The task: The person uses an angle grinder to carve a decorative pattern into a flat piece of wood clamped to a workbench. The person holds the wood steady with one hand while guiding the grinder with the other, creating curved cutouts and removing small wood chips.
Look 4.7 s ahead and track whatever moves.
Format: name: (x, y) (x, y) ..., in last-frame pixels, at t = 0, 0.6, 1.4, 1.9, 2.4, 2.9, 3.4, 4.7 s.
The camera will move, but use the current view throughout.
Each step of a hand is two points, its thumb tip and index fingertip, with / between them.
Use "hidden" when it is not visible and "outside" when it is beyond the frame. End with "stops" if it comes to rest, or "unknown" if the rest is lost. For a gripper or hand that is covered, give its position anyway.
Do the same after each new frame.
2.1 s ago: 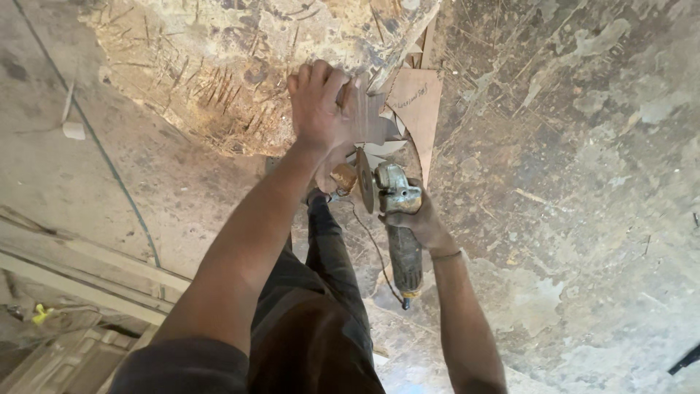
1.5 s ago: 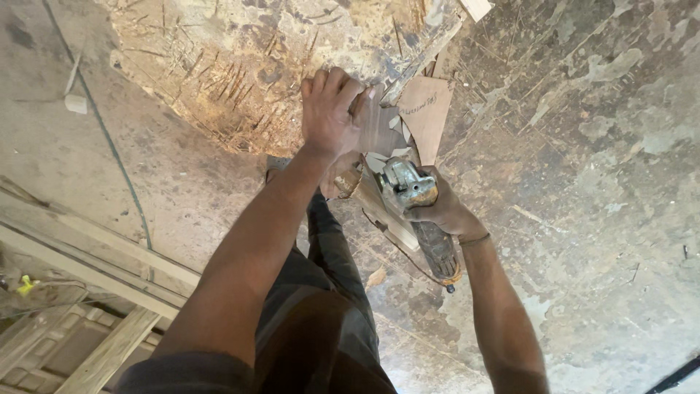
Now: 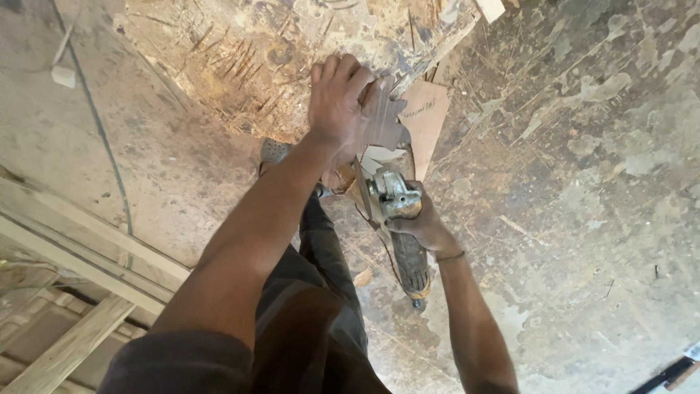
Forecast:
angle grinder: (402, 228) (405, 224) (400, 233) (344, 267) (350, 262) (304, 264) (322, 273) (313, 267)
dark carved wood piece: (372, 121) (370, 122) (370, 123) (367, 134) (361, 139) (360, 136) (346, 133) (344, 136)
left hand: (381, 83)/(369, 81) (378, 85)/(369, 80) (377, 86)/(366, 84) (372, 89)/(364, 84) (374, 90)/(362, 87) (368, 90)/(359, 89) (341, 82)/(334, 57) (359, 97)/(344, 63)
right hand: (389, 226)/(397, 186) (391, 229)/(390, 185) (384, 237)/(388, 193) (334, 260)/(355, 227) (337, 254)/(360, 221) (303, 255)/(333, 232) (321, 266)/(346, 245) (312, 257)/(336, 238)

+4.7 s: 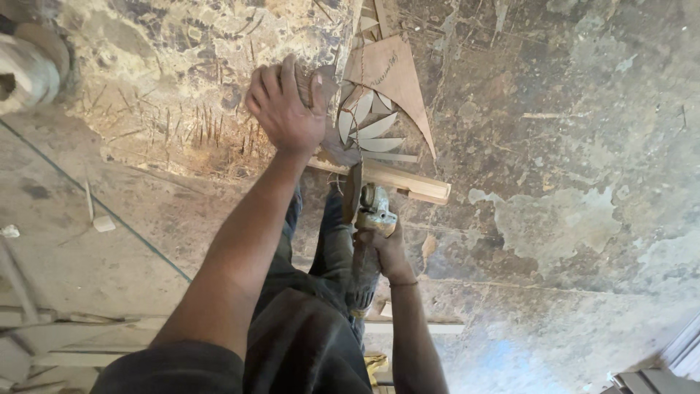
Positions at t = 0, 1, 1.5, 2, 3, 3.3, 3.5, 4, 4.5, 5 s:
angle grinder: (369, 243) (360, 247) (386, 225) (399, 207) (402, 204) (390, 214) (361, 230) (378, 227) (368, 204) (353, 214)
dark carved wood piece: (325, 117) (312, 120) (315, 133) (317, 132) (316, 131) (314, 130) (315, 131) (310, 138) (316, 142) (316, 140)
left hand: (316, 76)/(288, 56) (300, 86)/(265, 71) (305, 107)/(283, 81) (307, 105)/(282, 81) (306, 106)/(278, 81) (304, 104)/(280, 82) (300, 103)/(279, 85) (301, 117)/(282, 99) (304, 112)/(293, 109) (305, 113)/(294, 109)
right hand: (362, 235)/(373, 209) (361, 236)/(364, 221) (381, 220)/(391, 195) (389, 203)/(397, 172) (394, 199)/(407, 160) (382, 209)/(393, 177) (357, 219)/(364, 199) (376, 214)/(382, 198) (367, 190)/(367, 180) (352, 202)/(356, 186)

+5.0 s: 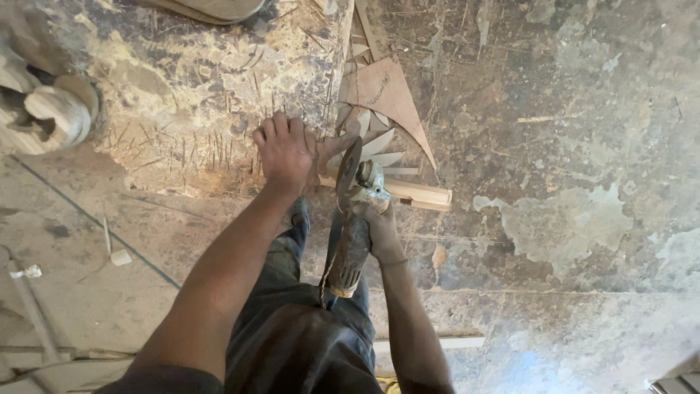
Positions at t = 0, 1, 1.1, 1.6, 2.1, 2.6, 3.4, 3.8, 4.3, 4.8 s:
angle grinder: (359, 222) (352, 228) (356, 222) (356, 218) (380, 207) (389, 197) (389, 228) (386, 198) (377, 207) (404, 207)
dark carved wood piece: (318, 156) (319, 153) (319, 153) (319, 153) (320, 151) (318, 150) (318, 156) (329, 145) stops
left hand: (307, 133)/(297, 130) (306, 129)/(295, 129) (307, 131)/(297, 128) (306, 129)/(296, 130) (308, 130)/(297, 128) (306, 128)/(296, 116) (309, 132)/(294, 133) (315, 123)/(305, 123) stops
right hand: (357, 211)/(359, 196) (350, 214)/(354, 198) (355, 209)/(357, 195) (357, 202)/(360, 190) (376, 199)/(378, 184) (381, 188)/(387, 166) (384, 219)/(386, 203) (381, 186)/(381, 174) (371, 198)/(373, 179) (389, 206)/(388, 173)

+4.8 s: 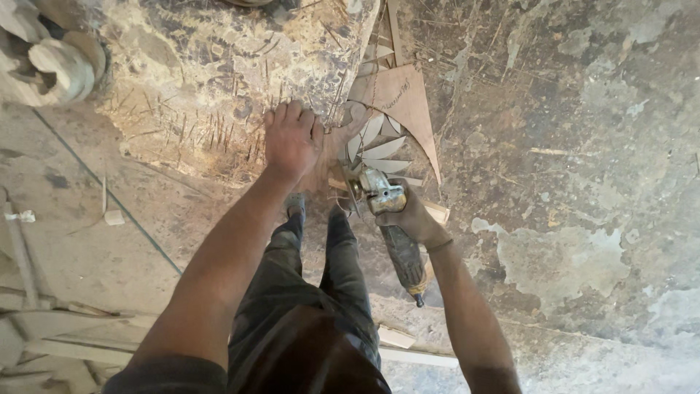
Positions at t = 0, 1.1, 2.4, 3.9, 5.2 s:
angle grinder: (392, 223) (366, 232) (395, 225) (405, 218) (415, 230)
left hand: (317, 123)/(310, 122) (319, 121)/(312, 119) (322, 121)/(314, 118) (334, 115)/(322, 112) (321, 104)/(311, 109)
right hand: (377, 220)/(382, 186) (358, 222)/(368, 194) (379, 223)/(382, 185) (392, 217)/(390, 182) (402, 228)/(399, 194)

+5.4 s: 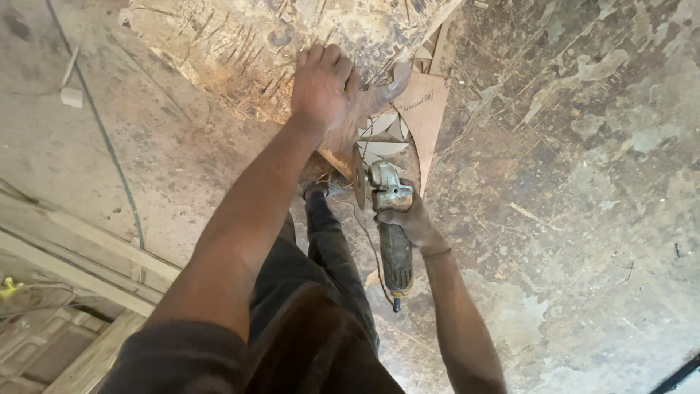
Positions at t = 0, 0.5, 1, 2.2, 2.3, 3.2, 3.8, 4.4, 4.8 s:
angle grinder: (392, 222) (389, 222) (391, 227) (355, 265) (349, 264) (358, 227) (353, 236) (374, 233) (370, 231)
dark carved wood piece: (352, 109) (354, 108) (353, 107) (336, 103) (337, 105) (346, 100) (344, 102) (345, 109) (342, 108)
left hand: (355, 74)/(343, 72) (354, 73)/(344, 72) (355, 74)/(346, 72) (339, 95)/(318, 86) (340, 94)/(321, 82) (354, 83)/(336, 70) (354, 82)/(335, 67) (351, 84)/(329, 79) (349, 83)/(328, 76)
right hand: (380, 217)/(389, 183) (377, 217)/(388, 183) (379, 222)/(389, 186) (354, 253)/(365, 235) (349, 255)/(361, 236) (348, 218)/(368, 189) (348, 226)/(367, 199) (364, 226)/(379, 192) (361, 223)/(376, 192)

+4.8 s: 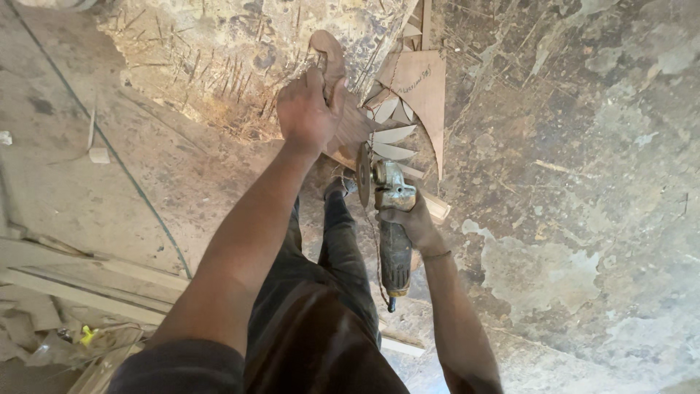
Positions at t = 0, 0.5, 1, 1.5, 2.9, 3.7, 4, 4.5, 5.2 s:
angle grinder: (394, 220) (355, 235) (348, 237) (344, 246) (401, 216) (389, 220) (384, 233) (386, 247) (404, 211)
left hand: (342, 83)/(320, 81) (339, 85)/(317, 82) (335, 84)/(315, 87) (329, 79)/(316, 87) (343, 67)/(328, 75) (337, 72)/(328, 75) (338, 68)/(327, 74) (340, 88)/(319, 84) (349, 90)/(332, 88)
right hand: (382, 215)/(392, 181) (350, 229)/(358, 209) (346, 226)/(351, 214) (343, 235)/(350, 219) (388, 212)/(394, 177) (380, 215)/(391, 183) (376, 227)/(389, 195) (379, 239)/(390, 213) (391, 207)/(400, 169)

